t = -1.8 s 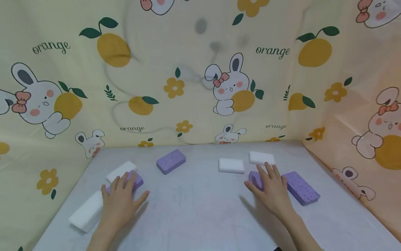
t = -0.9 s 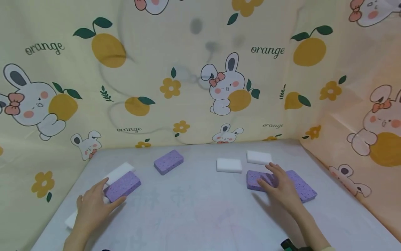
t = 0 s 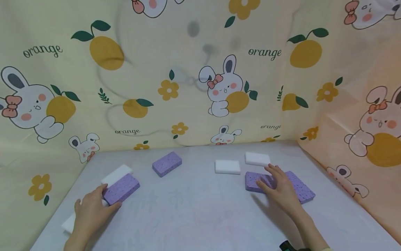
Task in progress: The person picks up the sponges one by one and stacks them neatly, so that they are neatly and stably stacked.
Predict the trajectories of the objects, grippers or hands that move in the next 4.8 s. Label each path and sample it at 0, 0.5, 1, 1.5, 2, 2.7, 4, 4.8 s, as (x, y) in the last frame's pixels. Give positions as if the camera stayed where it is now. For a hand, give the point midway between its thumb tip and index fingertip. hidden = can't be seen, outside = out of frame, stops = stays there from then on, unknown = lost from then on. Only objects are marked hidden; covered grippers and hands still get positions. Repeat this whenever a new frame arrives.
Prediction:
purple sponge: (122, 190) (124, 186) (137, 184) (159, 194) (183, 200) (194, 191) (191, 196) (192, 195)
left hand: (117, 194) (118, 190) (132, 189) (154, 196) (178, 199) (189, 190) (187, 195) (187, 194)

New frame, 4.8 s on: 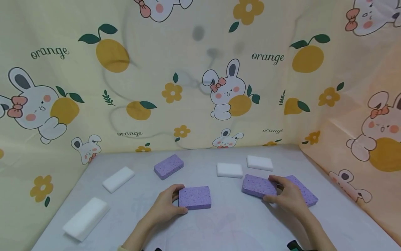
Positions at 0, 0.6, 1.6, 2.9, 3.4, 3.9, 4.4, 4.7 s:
purple sponge: (195, 198) (195, 198) (195, 198) (195, 198) (193, 198) (185, 199) (183, 201) (191, 207)
purple sponge: (259, 187) (253, 186) (250, 185) (238, 189) (223, 191) (207, 191) (202, 193) (198, 194)
right hand: (269, 187) (263, 186) (261, 185) (249, 190) (235, 190) (218, 189) (214, 190) (210, 191)

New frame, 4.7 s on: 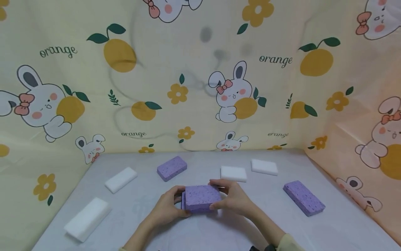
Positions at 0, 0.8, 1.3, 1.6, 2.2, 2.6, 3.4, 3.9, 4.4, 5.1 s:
left hand: (193, 200) (192, 200) (192, 199) (193, 197) (193, 196) (191, 196) (141, 195) (99, 202) (99, 208) (99, 212)

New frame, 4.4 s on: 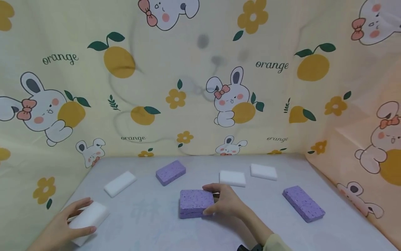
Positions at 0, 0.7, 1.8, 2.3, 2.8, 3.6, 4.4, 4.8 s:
purple sponge: (197, 201) (196, 201) (197, 201) (197, 201) (197, 201) (198, 201) (199, 209) (196, 211)
thick white sponge: (90, 219) (89, 220) (93, 220) (103, 218) (122, 211) (167, 196) (192, 193) (198, 195)
left hand: (98, 211) (97, 215) (98, 212) (107, 209) (125, 203) (168, 189) (194, 186) (200, 189)

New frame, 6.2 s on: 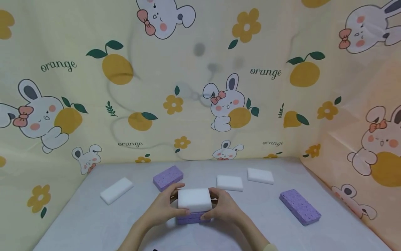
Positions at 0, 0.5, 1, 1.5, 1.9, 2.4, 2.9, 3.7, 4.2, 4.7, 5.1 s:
right hand: (205, 204) (205, 204) (205, 203) (232, 192) (264, 192) (292, 191) (300, 197) (303, 199) stops

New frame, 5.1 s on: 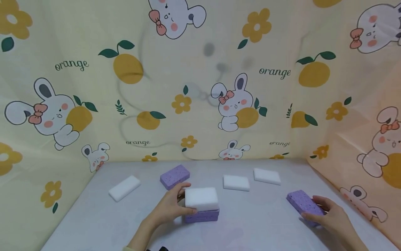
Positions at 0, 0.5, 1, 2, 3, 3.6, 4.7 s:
purple sponge: (306, 206) (305, 207) (303, 206) (298, 205) (290, 204) (288, 202) (250, 191)
right hand: (311, 202) (309, 202) (309, 201) (304, 200) (297, 202) (294, 201) (254, 189)

